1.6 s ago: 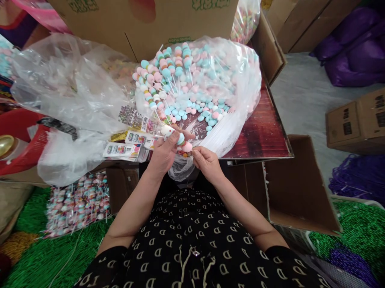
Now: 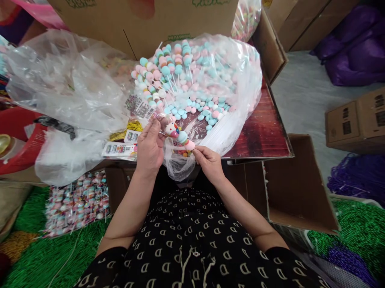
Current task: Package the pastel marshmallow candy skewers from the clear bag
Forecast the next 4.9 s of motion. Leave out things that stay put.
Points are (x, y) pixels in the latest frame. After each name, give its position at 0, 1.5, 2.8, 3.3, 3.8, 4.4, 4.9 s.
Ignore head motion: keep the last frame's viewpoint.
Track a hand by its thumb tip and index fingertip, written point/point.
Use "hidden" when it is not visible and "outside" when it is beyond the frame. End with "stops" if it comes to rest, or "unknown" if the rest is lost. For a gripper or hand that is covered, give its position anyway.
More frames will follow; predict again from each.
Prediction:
white-topped pastel marshmallow skewer: (181, 137) (183, 136) (185, 138) (188, 139) (191, 137) (194, 136) (196, 134)
clear printed candy wrapper: (153, 117) (168, 133) (168, 138) (164, 139) (165, 139) (167, 142) (167, 143)
left hand: (158, 118)/(160, 118) (178, 136)/(181, 140) (184, 139)/(180, 134) (166, 129)/(170, 136) (171, 128)/(168, 133) (173, 133)/(165, 141) (170, 137)/(164, 142)
right hand: (192, 150)/(188, 150) (188, 152)/(186, 158) (185, 141)/(183, 134) (185, 140)/(185, 142) unknown

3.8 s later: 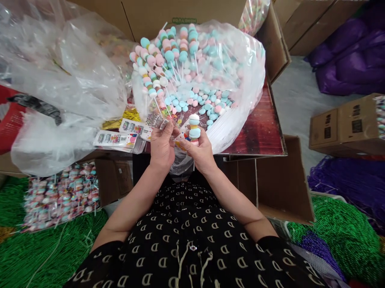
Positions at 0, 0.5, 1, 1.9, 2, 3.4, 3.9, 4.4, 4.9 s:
white-topped pastel marshmallow skewer: (193, 130) (196, 129) (199, 127) (197, 143) (194, 145) (188, 143) (188, 141) (183, 137) (172, 128)
clear printed candy wrapper: (167, 130) (168, 134) (168, 135) (161, 132) (162, 132) (167, 131) (169, 129) (166, 127) (146, 114)
left hand: (174, 119)/(171, 124) (175, 125)/(166, 133) (173, 128)/(165, 133) (148, 117)/(153, 123) (149, 116)/(155, 123) (175, 128)/(170, 129) (182, 130)/(173, 128) (181, 128)/(172, 126) (170, 120)/(165, 123)

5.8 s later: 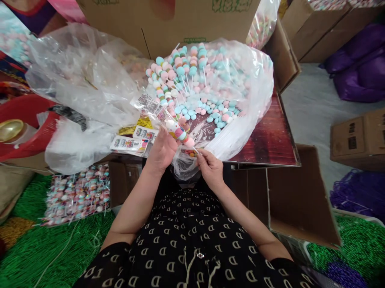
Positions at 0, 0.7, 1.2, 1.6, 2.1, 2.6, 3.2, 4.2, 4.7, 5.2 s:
white-topped pastel marshmallow skewer: (180, 134) (180, 136) (174, 137) (176, 135) (187, 119) (179, 121) (171, 125) (195, 140) (171, 129) (115, 129)
clear printed candy wrapper: (161, 115) (165, 120) (168, 130) (174, 133) (187, 123) (181, 125) (174, 129) (195, 138) (171, 129) (114, 128)
left hand: (168, 123)/(178, 119) (171, 133)/(179, 122) (186, 134)/(185, 133) (184, 133)/(185, 134) (193, 141)/(193, 145) (193, 143)/(192, 151) (180, 138)/(187, 135) (201, 158)/(195, 168) (171, 145)/(168, 151) (124, 135)/(132, 146)
right hand: (197, 155)/(193, 151) (196, 155)/(190, 152) (193, 154)/(187, 152) (192, 154)/(188, 157) (197, 151)/(192, 150) (197, 151)/(194, 140) (194, 152)/(186, 143) (186, 146)/(182, 138) (160, 138)/(166, 133) (151, 125)/(151, 127)

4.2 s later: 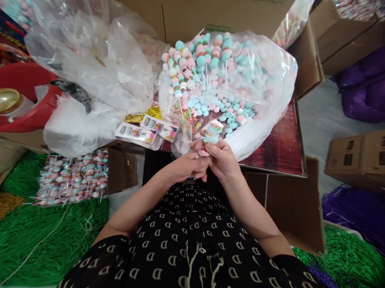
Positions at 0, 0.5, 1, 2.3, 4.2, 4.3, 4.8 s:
white-topped pastel marshmallow skewer: (211, 138) (186, 123) (125, 115) (183, 122) (179, 120) (172, 128) (199, 124)
clear printed candy wrapper: (212, 136) (186, 123) (124, 113) (184, 120) (179, 120) (172, 128) (200, 122)
gold twist tie: hidden hidden hidden (182, 140) (187, 135) (184, 143) (190, 142)
left hand: (216, 158)/(206, 167) (184, 140)/(179, 146) (133, 123)/(140, 136) (181, 132)/(181, 146) unknown
right hand: (203, 143)/(196, 135) (174, 131)/(179, 127) (160, 116)/(159, 118) (184, 140)/(184, 144) (189, 133)/(191, 138) (187, 138)/(189, 142) (190, 143)/(192, 148)

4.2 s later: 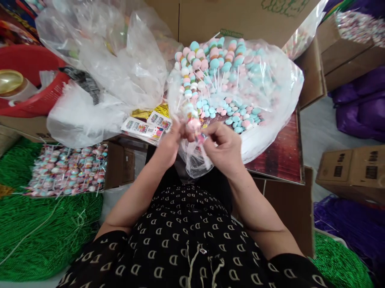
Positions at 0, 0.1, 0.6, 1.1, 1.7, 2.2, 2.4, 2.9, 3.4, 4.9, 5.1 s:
white-topped pastel marshmallow skewer: (192, 118) (184, 126) (211, 124) (253, 179) (286, 208) hidden hidden hidden hidden hidden hidden
clear printed candy wrapper: (192, 118) (184, 126) (212, 123) (258, 182) (286, 208) hidden hidden hidden hidden hidden hidden
clear printed candy wrapper: (159, 122) (159, 122) (159, 122) (159, 122) (167, 125) (167, 123) (177, 119) (206, 136) (203, 133) (178, 110) (178, 113)
pink-topped pastel marshmallow skewer: (239, 54) (239, 54) (239, 54) (239, 54) (239, 54) (239, 54) (239, 54) (239, 54) (239, 54) (242, 61) (252, 49)
right hand: (201, 132)/(202, 137) (198, 137)/(199, 141) (200, 143)/(201, 147) (240, 167)/(242, 167) (290, 200)/(289, 208) unknown

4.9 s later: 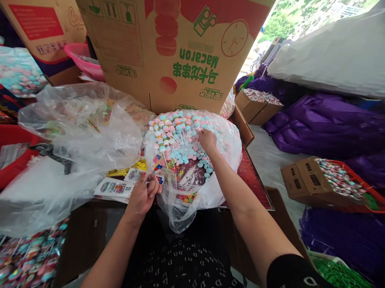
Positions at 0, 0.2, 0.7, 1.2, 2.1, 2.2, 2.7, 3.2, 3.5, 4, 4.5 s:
clear printed candy wrapper: (155, 172) (155, 174) (155, 185) (158, 192) (163, 198) (163, 198) (167, 199) (167, 194) (172, 188) (175, 181) (172, 178)
pink-topped pastel marshmallow skewer: (198, 124) (202, 120) (201, 171) (196, 182) (192, 195) (191, 195) (190, 197) (187, 195) (187, 188) (187, 185) (184, 188)
left hand: (146, 171)/(152, 182) (148, 171)/(153, 183) (152, 177)/(150, 194) (156, 184)/(159, 192) (162, 190)/(156, 202) (163, 191)/(155, 204) (165, 191)/(157, 203) (167, 188)/(163, 195) (168, 182)/(161, 181) (170, 178)/(171, 173) (184, 182)/(184, 179)
right hand: (200, 133)/(197, 136) (206, 135)/(201, 138) (218, 181)/(213, 182) (219, 189)/(214, 188) (217, 195)/(212, 193) (216, 195)/(211, 194) (214, 200)/(210, 199) (210, 199)/(208, 199) (208, 198)/(207, 200) (207, 200)/(204, 202) (199, 202)/(195, 199)

